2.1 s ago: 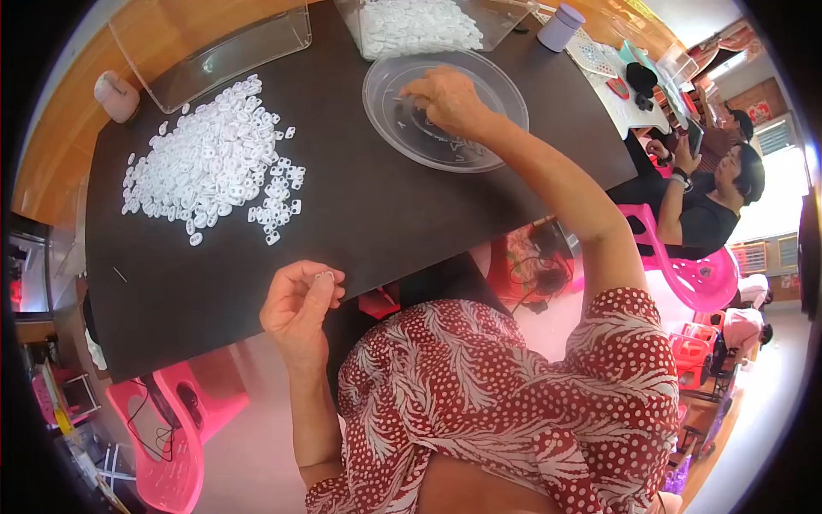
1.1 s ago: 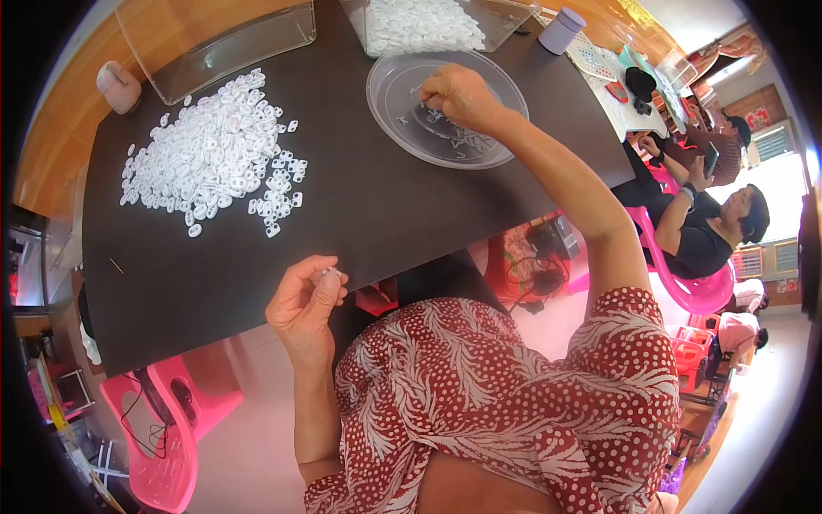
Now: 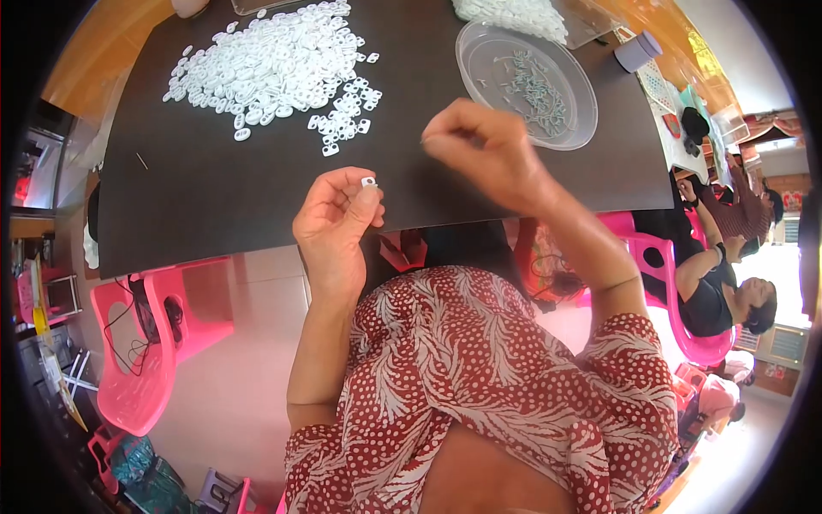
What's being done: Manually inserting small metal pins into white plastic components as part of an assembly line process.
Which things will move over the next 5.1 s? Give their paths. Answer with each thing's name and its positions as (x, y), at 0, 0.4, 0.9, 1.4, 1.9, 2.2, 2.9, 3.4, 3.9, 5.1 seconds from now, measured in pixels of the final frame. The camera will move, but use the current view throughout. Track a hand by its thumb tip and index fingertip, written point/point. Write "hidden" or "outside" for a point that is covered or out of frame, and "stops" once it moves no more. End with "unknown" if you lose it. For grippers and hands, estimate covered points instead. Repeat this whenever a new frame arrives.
white rectangular plastic piece: (369, 182) (365, 190) (359, 195) (357, 197) (354, 196) (351, 197) (297, 197) (284, 200) (272, 203) (324, 186)
small metal pin: hidden (377, 187) (368, 193) hidden hidden hidden (304, 191) (292, 194) (279, 197) (332, 179)
white oval plastic piece: (242, 134) (242, 134) (242, 134) (242, 134) (242, 134) (242, 134) (242, 134) (257, 142) (275, 151) (337, 167)
left hand: (370, 188)/(367, 173) (368, 192)/(367, 176) (359, 198)/(356, 183) (359, 201)/(354, 187) (354, 200)/(351, 184) (352, 203)/(349, 187) (298, 201)/(295, 184) unknown
right hand: (435, 143)/(438, 139) (391, 184)/(391, 183) (382, 195)/(379, 193) (377, 198)/(376, 198) (370, 193)/(370, 199) (369, 196)/(369, 201) (298, 135)/(291, 127) (265, 141)/(261, 139) (281, 141)/(269, 143) (347, 158)/(342, 163)

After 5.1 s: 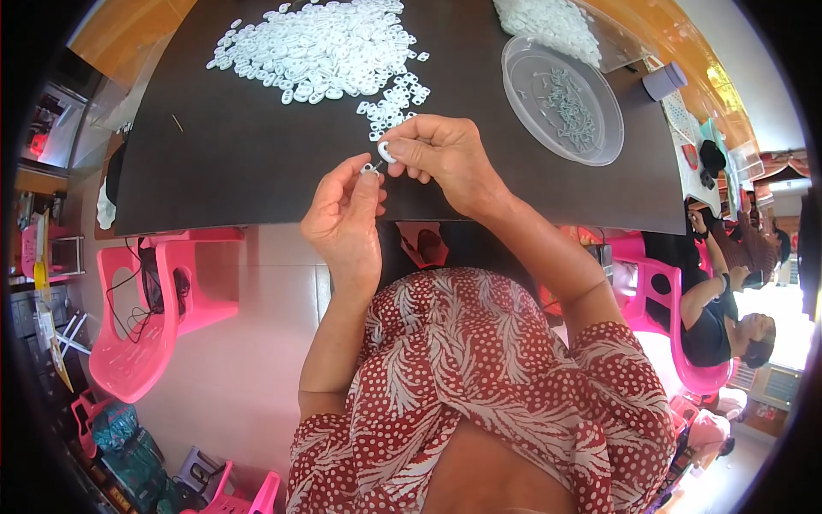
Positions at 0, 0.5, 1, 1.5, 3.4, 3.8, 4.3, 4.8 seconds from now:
white rectangular plastic piece: (369, 168) (368, 171) (376, 172) (386, 171) (393, 186) (391, 190) (386, 198) (389, 197)
white oval plastic piece: (385, 152) (380, 159) (382, 164) (386, 162) (392, 177) (388, 179) (383, 189) (388, 191)
left hand: (370, 174)/(364, 156) (369, 175)/(366, 160) (380, 174)/(371, 153) (381, 166)/(378, 151) (383, 183)/(380, 163) (375, 188)/(378, 172) (366, 200)/(368, 180) (371, 201)/(377, 190)
right hand: (394, 145)/(388, 149) (389, 154)/(383, 157) (396, 166)/(388, 157) (399, 183)/(394, 164) (400, 196)/(397, 171) (395, 194)/(394, 172) (382, 204)/(391, 171) (389, 196)/(397, 176)

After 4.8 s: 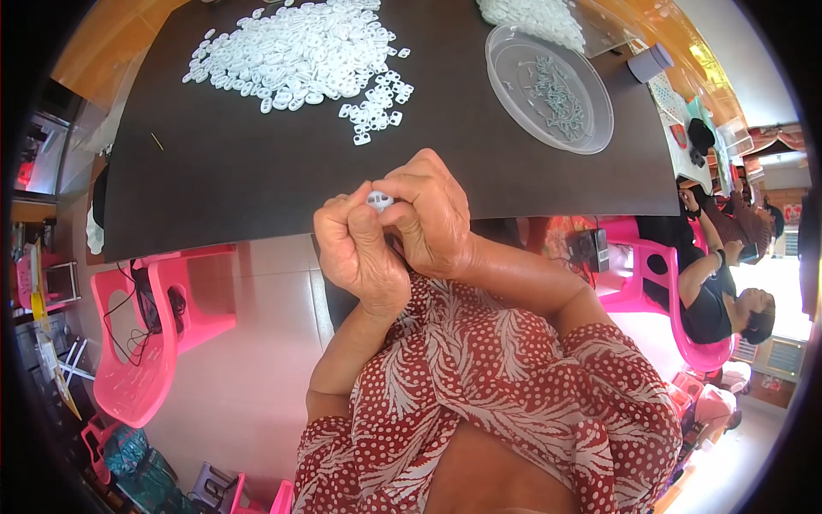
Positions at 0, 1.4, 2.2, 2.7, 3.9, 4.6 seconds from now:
white rectangular plastic piece: (380, 204) (364, 214) (441, 95) hidden hidden hidden
white oval plastic piece: (379, 199) (364, 210) (441, 93) hidden hidden hidden
left hand: (361, 210)/(367, 197) (352, 225)/(353, 202) (329, 131)/(332, 117) (328, 114)/(330, 110) (323, 121)/(317, 115) (355, 145)/(360, 146)
right hand: (379, 204)/(386, 182) (361, 226)/(369, 191) (446, 104)/(455, 89) outside (523, 85)/(528, 86) (454, 124)/(448, 116)

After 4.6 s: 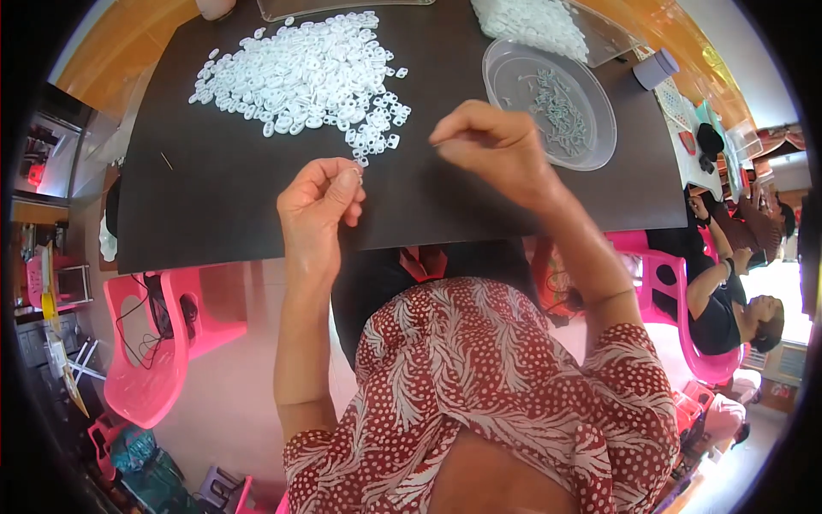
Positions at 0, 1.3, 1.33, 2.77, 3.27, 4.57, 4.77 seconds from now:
white rectangular plastic piece: (356, 171) (369, 197) (369, 197) (339, 176) (346, 181) (353, 190) (356, 192)
small metal pin: hidden (377, 194) (377, 194) (347, 172) (352, 174) hidden hidden
white oval plastic piece: hidden hidden hidden hidden (365, 155) (357, 181) (360, 183)
left hand: (352, 170)/(357, 170) (372, 196)/(374, 197) (371, 196)/(373, 197) (334, 175)/(340, 172) (342, 182)/(345, 170) (350, 193)/(349, 179) (357, 194)/(350, 171)
right hand: (449, 147)/(443, 139) (384, 198)/(381, 185) (384, 198)/(381, 186) (361, 106)/(358, 106) (372, 151)/(365, 151) (373, 176)/(368, 172) (376, 178)/(370, 174)

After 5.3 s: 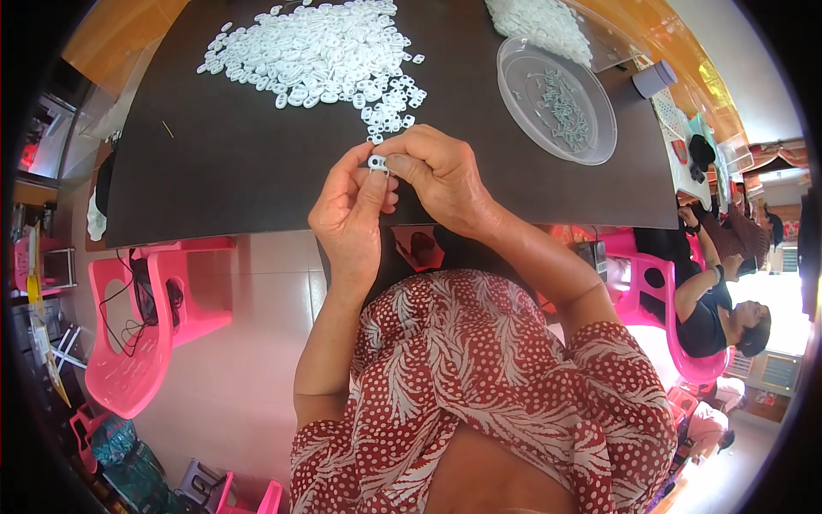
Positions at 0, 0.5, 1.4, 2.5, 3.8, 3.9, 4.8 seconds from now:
white rectangular plastic piece: (379, 171) (377, 171) (386, 171) (375, 183) (506, 27) hidden hidden
white oval plastic piece: (378, 162) (377, 163) (385, 163) (374, 176) (506, 26) hidden hidden
left hand: (382, 172)/(372, 146) (370, 168)/(368, 147) (371, 168)/(374, 153) (358, 180)/(362, 168) (372, 142)/(367, 141) (368, 145)/(361, 146) (362, 158)/(365, 141)
right hand: (395, 160)/(389, 155) (387, 181)/(383, 160) (395, 181)/(391, 158) (384, 187)/(378, 161) (515, 34)/(517, 19) outside (536, 94)/(537, 88)

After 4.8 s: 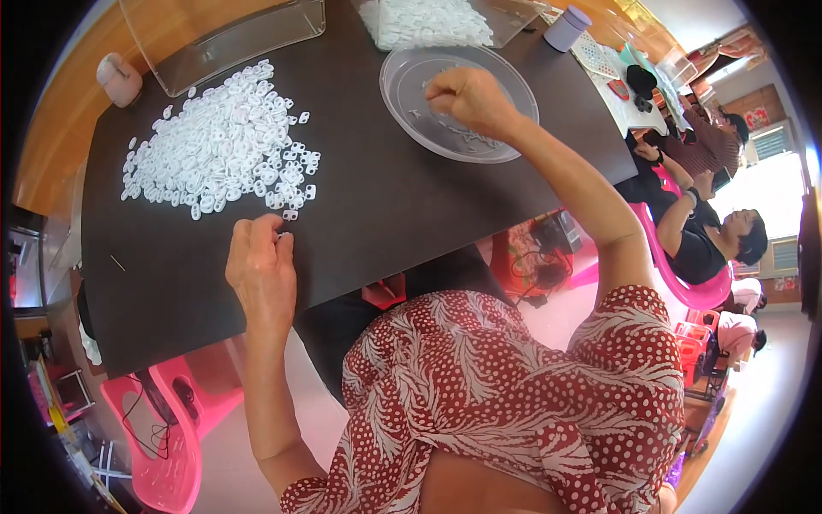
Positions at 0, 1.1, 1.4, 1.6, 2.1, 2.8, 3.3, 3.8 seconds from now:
left hand: (283, 240)/(278, 226) (267, 226)/(263, 223) (274, 232)/(266, 226) (275, 235)/(267, 229) (282, 239)/(275, 234) stops
right hand: (436, 101)/(435, 94) (429, 109)/(428, 103) (432, 105)/(425, 95) (432, 109)/(430, 103) (428, 109)/(426, 109) (431, 111)/(429, 109) (428, 102)/(428, 101) (429, 107)/(427, 107)

